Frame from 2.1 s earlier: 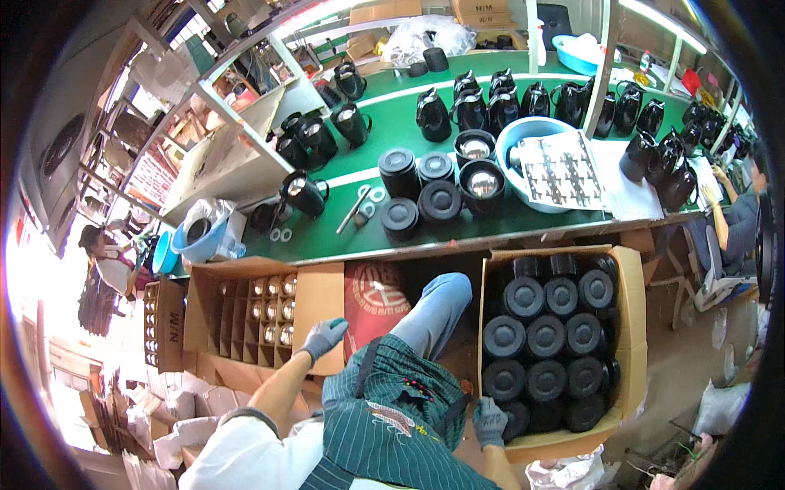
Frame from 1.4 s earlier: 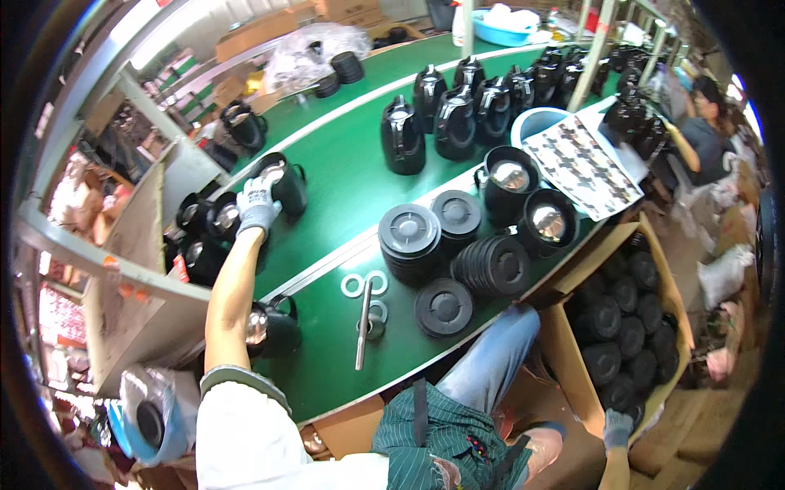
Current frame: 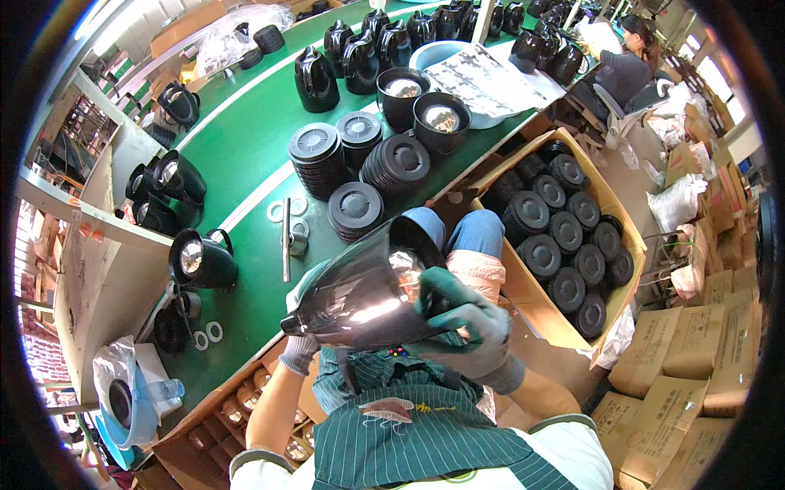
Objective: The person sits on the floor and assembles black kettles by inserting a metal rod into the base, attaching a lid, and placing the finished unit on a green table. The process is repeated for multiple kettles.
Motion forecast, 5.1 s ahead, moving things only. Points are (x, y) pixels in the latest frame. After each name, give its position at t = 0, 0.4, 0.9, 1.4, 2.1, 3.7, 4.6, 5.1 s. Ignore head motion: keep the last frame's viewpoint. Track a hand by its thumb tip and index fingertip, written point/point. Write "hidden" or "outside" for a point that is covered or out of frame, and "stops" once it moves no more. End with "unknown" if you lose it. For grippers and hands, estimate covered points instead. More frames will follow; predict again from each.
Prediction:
black kettle: (365, 285) (330, 271) (343, 268) (370, 266) (396, 254) (391, 273) (454, 278) (413, 302)
black round base cap: (406, 158) (404, 156) (393, 187) (420, 256) (464, 265) (466, 287) (485, 225) (417, 274)
metal T-handle socket wrench: (290, 240) (290, 240) (290, 240) (290, 240) (290, 240) (290, 240) (290, 240) (283, 216)
left hand: (336, 301)/(332, 277) (341, 293)/(344, 271) (344, 288)/(350, 266) (361, 300)/(373, 270) (355, 248)/(360, 227) (358, 247)/(363, 227) (372, 309)/(381, 270) (287, 240)/(277, 209)
right hand: (415, 353)/(433, 322) (385, 177)/(441, 153) (380, 229)/(402, 172) (426, 308)/(430, 229) (471, 286)/(489, 240) (482, 316)/(498, 246) (491, 246)/(473, 215) (463, 251)/(454, 209)

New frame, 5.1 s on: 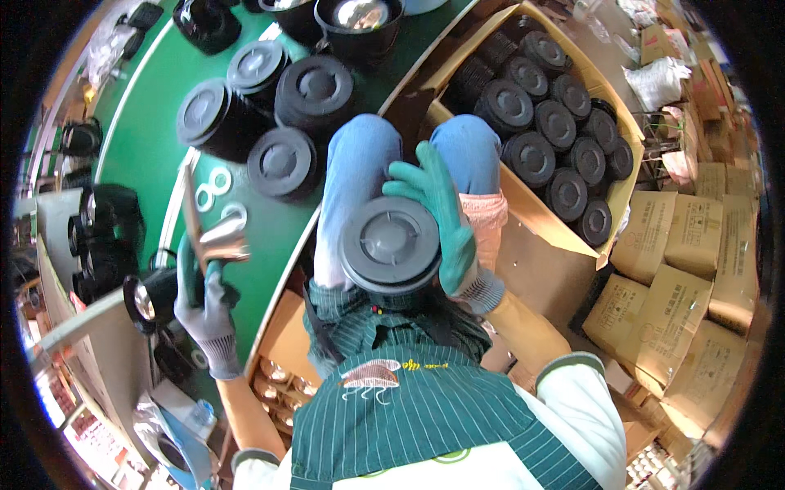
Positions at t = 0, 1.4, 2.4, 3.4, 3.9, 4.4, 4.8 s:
black kettle: (395, 288) (402, 309) (402, 309) (394, 296) (259, 217) (161, 88) (165, 71)
black kettle: (359, 27) (359, 27) (359, 27) (359, 27) (359, 27) (371, 21) (427, 14)
black round base cap: (390, 243) (402, 276) (402, 276) (387, 248) (299, 125) hidden hidden
metal T-handle socket wrench: (204, 235) (391, 247) (359, 311) (209, 233) stops
left hand: (222, 261)/(195, 230) (399, 181)/(409, 176) (397, 271)/(367, 240) (228, 245)/(198, 224) (301, 317)/(186, 276) (161, 93)/(128, 66) (175, 123)/(145, 91)
right hand: (450, 237)/(419, 148) (435, 369)/(440, 344) (380, 204)/(365, 185) (386, 309)/(399, 231) (333, 153)/(327, 117) (366, 69)/(368, 36) (463, 58)/(478, 35)

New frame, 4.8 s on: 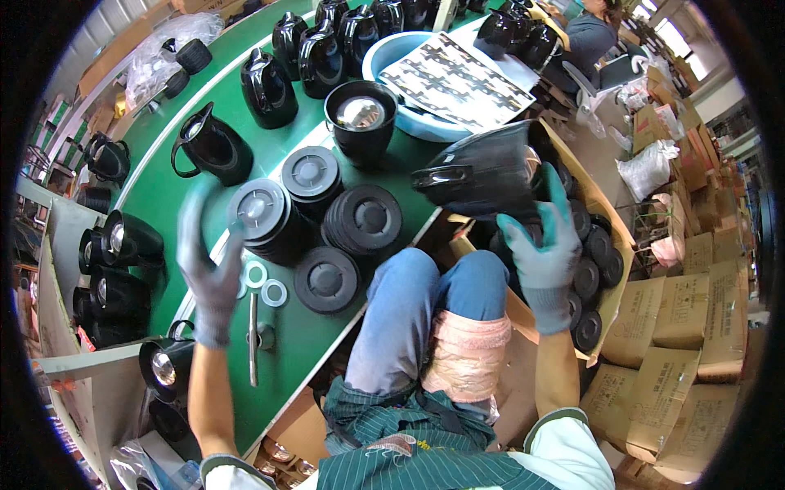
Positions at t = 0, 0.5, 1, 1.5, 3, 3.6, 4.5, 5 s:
black kettle: (481, 174) (411, 337) (331, 358) (326, 335) (395, 374) (383, 377) (428, 385) (430, 385)
black round base cap: (370, 216) (370, 216) (370, 216) (374, 286) (467, 351) (467, 385) (441, 368) (440, 369)
metal T-handle socket wrench: (256, 338) (256, 338) (256, 338) (256, 338) (256, 338) (256, 338) (254, 328) (465, 364)
left hand: (239, 225)/(211, 179) (360, 398)/(361, 394) (314, 360)/(308, 331) (340, 363)/(345, 342) (337, 375)/(342, 357) (343, 357)/(341, 328) (269, 333)/(241, 315) (435, 378)/(434, 312)
right hand: (505, 224)/(520, 203) (476, 340)/(471, 318) (382, 262)/(392, 235) (386, 352)/(371, 237) (462, 352)/(441, 305) (471, 431)/(475, 334) (432, 391)/(445, 328) (484, 299)/(454, 280)

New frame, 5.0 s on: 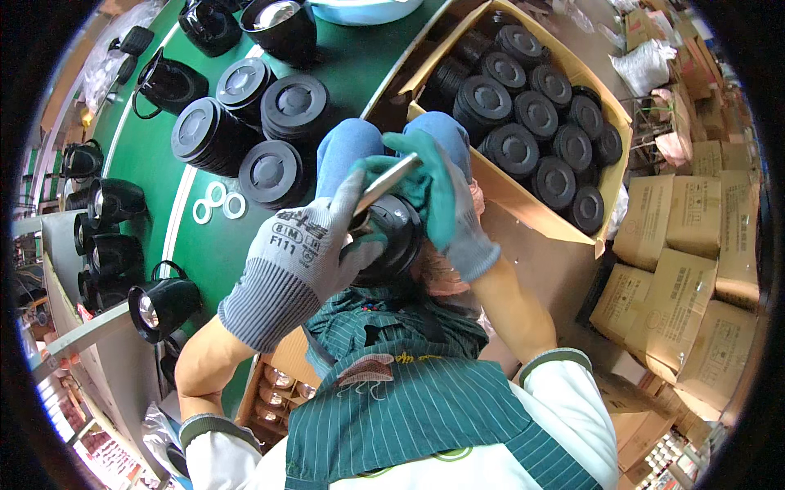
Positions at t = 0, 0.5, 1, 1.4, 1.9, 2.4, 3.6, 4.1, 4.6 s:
black kettle: (388, 263) (382, 271) (376, 280) (376, 280) (379, 276) (263, 203) (146, 130) stops
black kettle: (281, 27) (281, 27) (281, 27) (281, 27) (281, 27) (281, 27) (306, 178) (249, 247) (288, 247)
black round base cap: (384, 235) (377, 257) (377, 257) (377, 257) (380, 246) (321, 113) hidden hidden hidden
black round base cap: (296, 102) (296, 102) (296, 102) (296, 102) (296, 102) (296, 102) (296, 102) (292, 102) (301, 202)
metal T-handle socket wrench: (370, 200) (352, 197) (382, 231) (368, 232) (215, 227) stops
left hand: (372, 243)/(354, 162) (417, 237)/(357, 184) (353, 219)/(363, 151) (410, 168)/(438, 156) (224, 239)/(215, 234) (268, 304)/(219, 270) (230, 235)/(219, 208) (271, 274)/(265, 249) (308, 270)/(307, 234)
right hand: (421, 145)/(390, 136) (338, 157)/(320, 169) (467, 245)/(450, 263) (384, 363)/(389, 337) (392, 306)/(382, 243) (339, 135)/(335, 112) (342, 150)/(343, 116) (282, 137)/(286, 72) (324, 286)/(262, 169)

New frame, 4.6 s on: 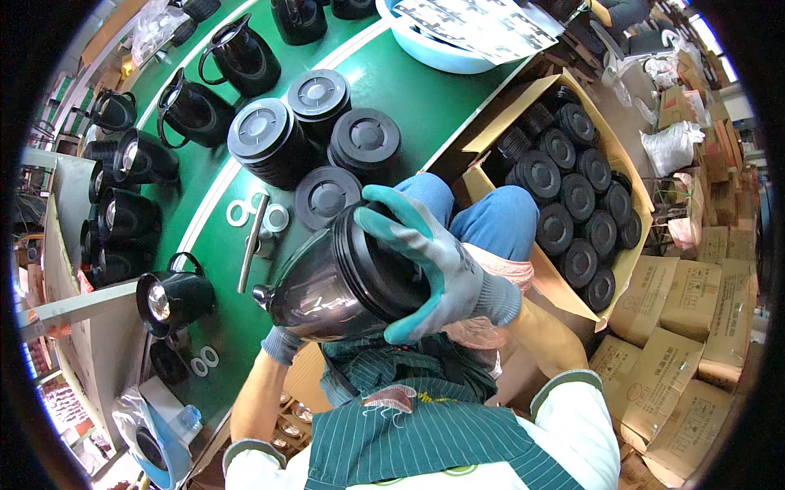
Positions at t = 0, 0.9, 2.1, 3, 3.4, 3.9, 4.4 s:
black kettle: (334, 282) (367, 286) (367, 276) (425, 319) (419, 329) (418, 334) (417, 339)
black round base cap: (388, 260) (460, 282) (461, 259) (436, 294) (427, 299) (424, 316) (424, 316)
metal T-handle socket wrench: (256, 243) (256, 243) (256, 243) (254, 231) (419, 259) (424, 252) (434, 299)
right hand: (393, 342)/(363, 220) (494, 337)/(466, 239) (438, 313)/(457, 222) (431, 323)/(453, 256) (534, 255)/(479, 224) (425, 227)/(396, 222) (510, 285)/(480, 284)

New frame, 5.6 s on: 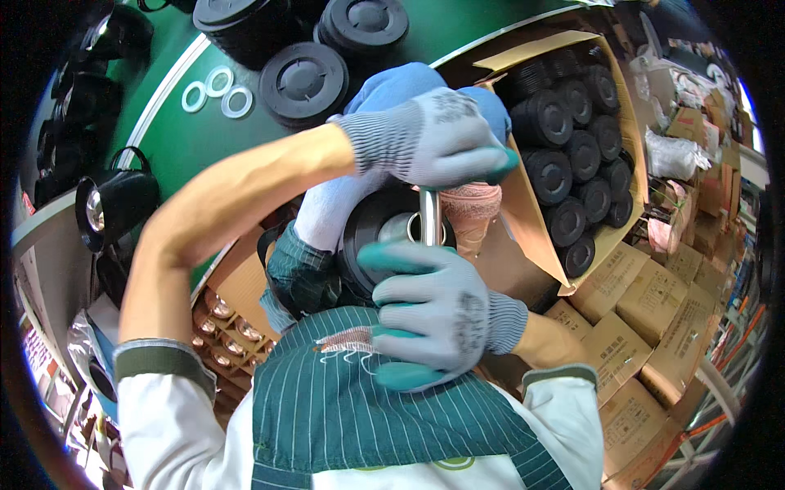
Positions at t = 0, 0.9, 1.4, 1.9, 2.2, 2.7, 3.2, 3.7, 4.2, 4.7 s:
black kettle: (380, 257) (316, 135) outside outside stops
black kettle: (119, 33) (119, 33) (119, 33) (119, 33) (77, 60) (121, 68) (311, 162) (262, 188) (282, 181) (284, 215)
black round base cap: (395, 239) (445, 82) hidden hidden hidden hidden hidden hidden hidden hidden
black round base cap: (367, 17) (367, 17) (367, 17) (367, 17) (367, 17) (367, 17) (367, 17) (367, 17) (349, 60) (400, 253)
metal T-handle socket wrench: (428, 223) (205, 143) stops
left hand: (481, 161)/(485, 155) (295, 257)/(189, 193) unknown
right hand: (384, 366)/(387, 335) (459, 110)/(426, 80) (480, 36)/(426, 14) (484, 81)/(447, 70) (474, 88)/(445, 75) (270, 144)/(233, 45) (344, 238)/(365, 163) (334, 81)/(346, 58) (330, 116)/outside (386, 340)/(414, 158)

